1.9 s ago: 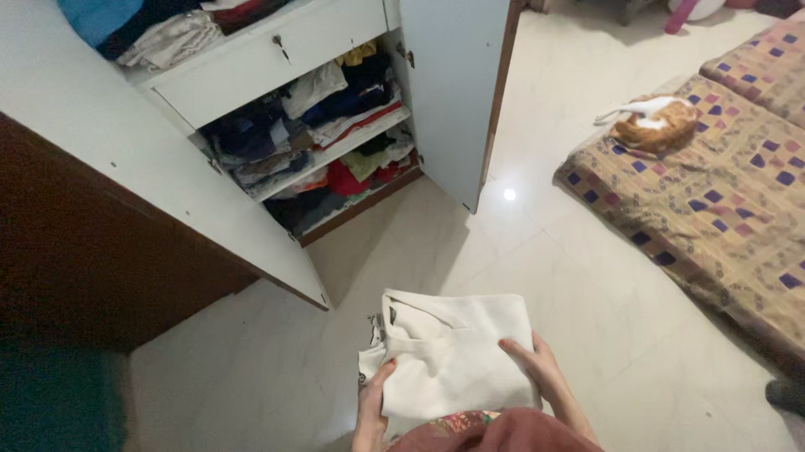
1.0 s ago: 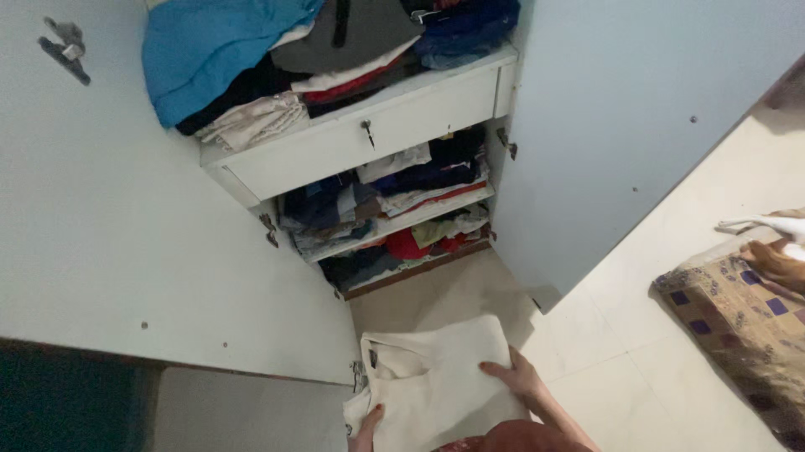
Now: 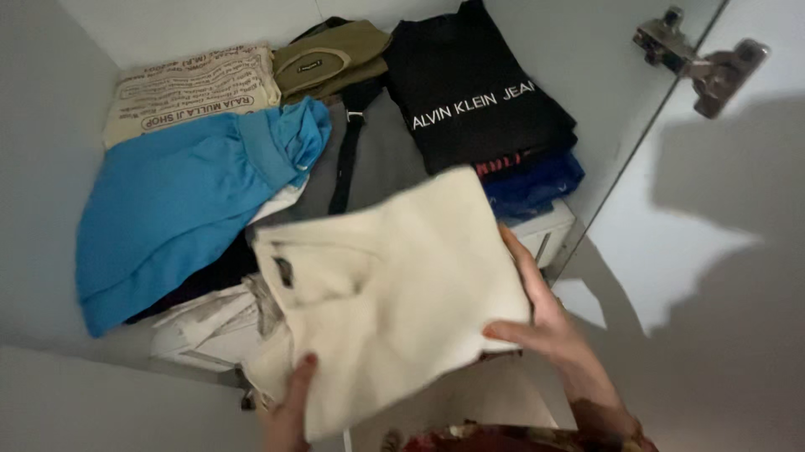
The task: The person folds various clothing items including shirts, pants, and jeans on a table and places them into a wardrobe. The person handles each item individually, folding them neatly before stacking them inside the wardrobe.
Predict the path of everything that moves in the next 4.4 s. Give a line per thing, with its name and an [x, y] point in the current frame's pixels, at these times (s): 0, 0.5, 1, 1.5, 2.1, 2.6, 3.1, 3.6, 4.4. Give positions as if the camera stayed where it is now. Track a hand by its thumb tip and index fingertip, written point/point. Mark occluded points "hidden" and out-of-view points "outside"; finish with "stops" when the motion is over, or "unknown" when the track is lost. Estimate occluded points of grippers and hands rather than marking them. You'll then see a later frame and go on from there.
folded cream top: [390, 301] outside [388, 6] [379, 2] [382, 20] [382, 20] [382, 20] [382, 20] hidden
left hand: [304, 352]/[289, 342] [278, 4]/outside [348, 30]/[328, 27] [330, 8]/[298, 4] outside [345, 11]/[333, 4] [345, 30]/[323, 14] [349, 27]/[326, 10] [633, 353]/[650, 328]
right hand: [481, 331]/[502, 231] outside outside outside outside outside [419, 4]/outside [475, 85]/[483, 68] outside

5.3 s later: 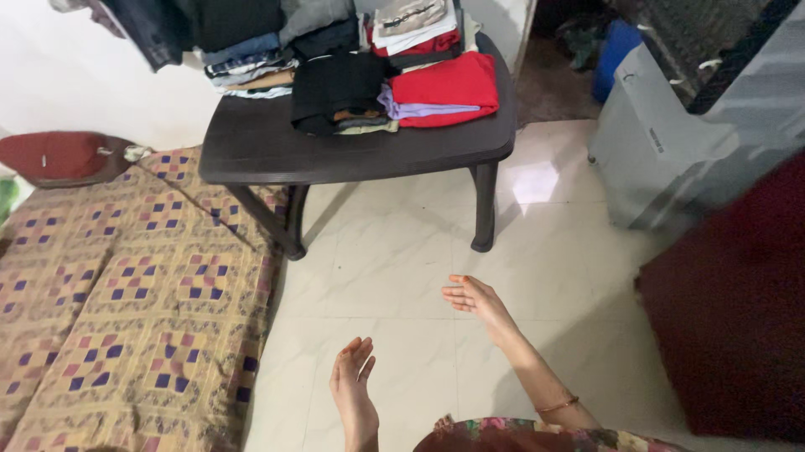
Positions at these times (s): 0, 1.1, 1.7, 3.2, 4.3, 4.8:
folded red and lilac clothes: [443, 90] [443, 90] [504, 125] [460, 229] outside outside
left hand: [346, 353]/[359, 340] [443, 171]/[444, 170] [466, 117]/[462, 137] [422, 251]/[408, 266] outside outside
right hand: [467, 276]/[450, 279] [560, 146]/[554, 149] [558, 120]/[573, 135] [489, 181]/[481, 174] outside outside

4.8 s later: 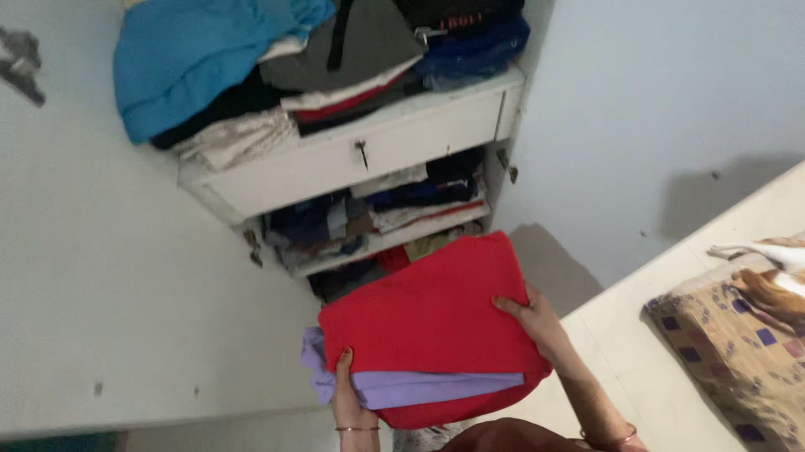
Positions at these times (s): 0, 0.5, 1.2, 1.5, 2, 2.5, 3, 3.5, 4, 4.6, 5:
folded red and lilac clothes: [428, 333] [381, 2] outside outside outside outside outside hidden hidden hidden hidden
left hand: [346, 351]/[350, 342] [299, 41]/[305, 45] [353, 0]/outside outside outside outside [411, 49]/[403, 26] [543, 216]/[552, 203] outside outside outside
right hand: [497, 298]/[498, 279] outside outside outside outside outside [500, 74]/[510, 78] [624, 305]/[627, 295] outside outside outside

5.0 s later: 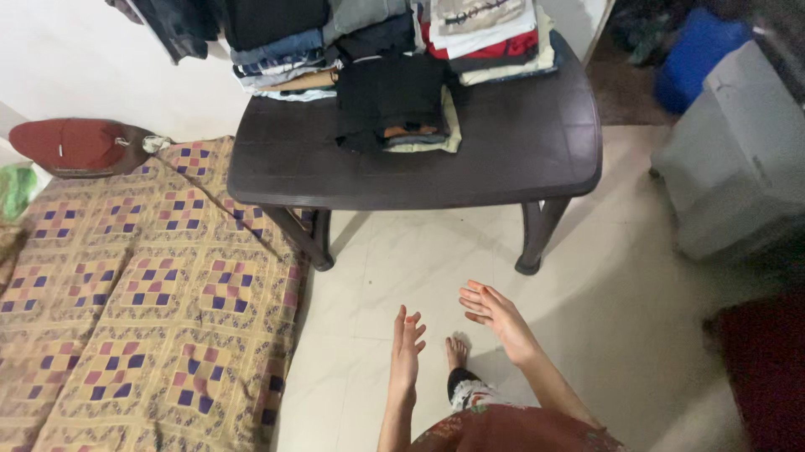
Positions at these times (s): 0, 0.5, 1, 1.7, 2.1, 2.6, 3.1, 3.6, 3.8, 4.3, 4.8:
folded black trousers: [390, 98] [390, 98] [390, 98] [459, 149] [456, 155] [464, 149] [461, 155] [457, 150] [445, 145] [430, 180] [364, 251]
left hand: [407, 321]/[402, 308] [393, 193]/[387, 189] [391, 132]/[373, 144] [418, 126]/[395, 112] [419, 122]/[380, 122] [439, 111]/[406, 87] [421, 109]/[409, 118] [426, 112]/[414, 102] [421, 107]/[414, 100] [369, 121]/[371, 118] [304, 247]/[301, 245]
right hand: [487, 292]/[469, 286] [467, 171]/[459, 172] [483, 137]/[477, 144] [475, 136]/[489, 143] [482, 139]/[500, 144] [482, 135]/[495, 144] [480, 135]/[498, 145] [481, 135]/[491, 141] [497, 146]/[492, 163] [477, 143]/[440, 150] [385, 197]/[377, 193]

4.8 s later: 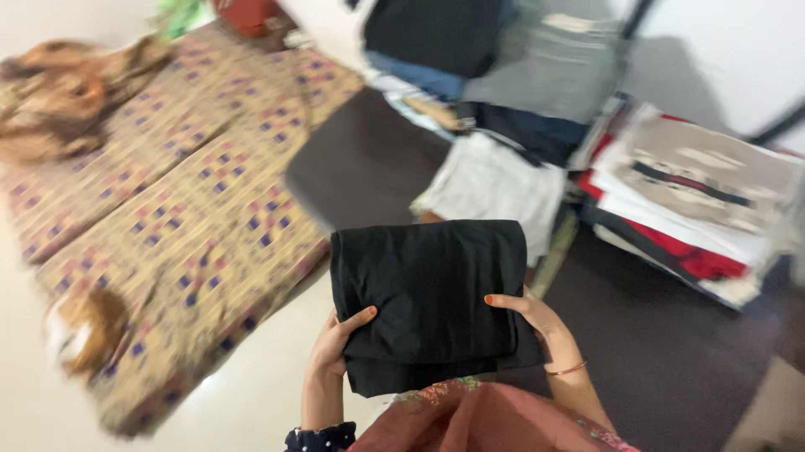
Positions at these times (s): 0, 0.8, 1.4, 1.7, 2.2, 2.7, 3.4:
folded black trousers: [430, 301] outside outside outside outside hidden hidden
left hand: [373, 310]/[372, 293] outside outside outside outside unknown
right hand: [493, 300]/[485, 278] outside outside outside outside unknown

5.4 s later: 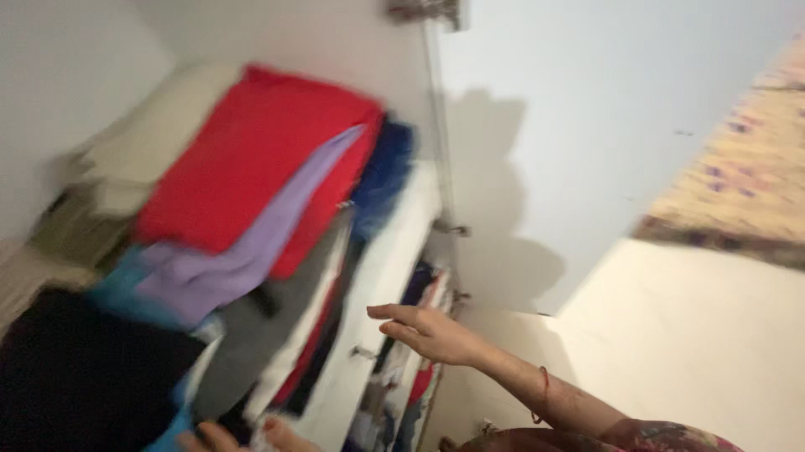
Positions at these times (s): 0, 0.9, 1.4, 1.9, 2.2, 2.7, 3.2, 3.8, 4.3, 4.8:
left hand: [303, 403]/[244, 395] outside outside outside outside outside outside outside outside outside
right hand: [386, 327]/[372, 309] outside outside unknown

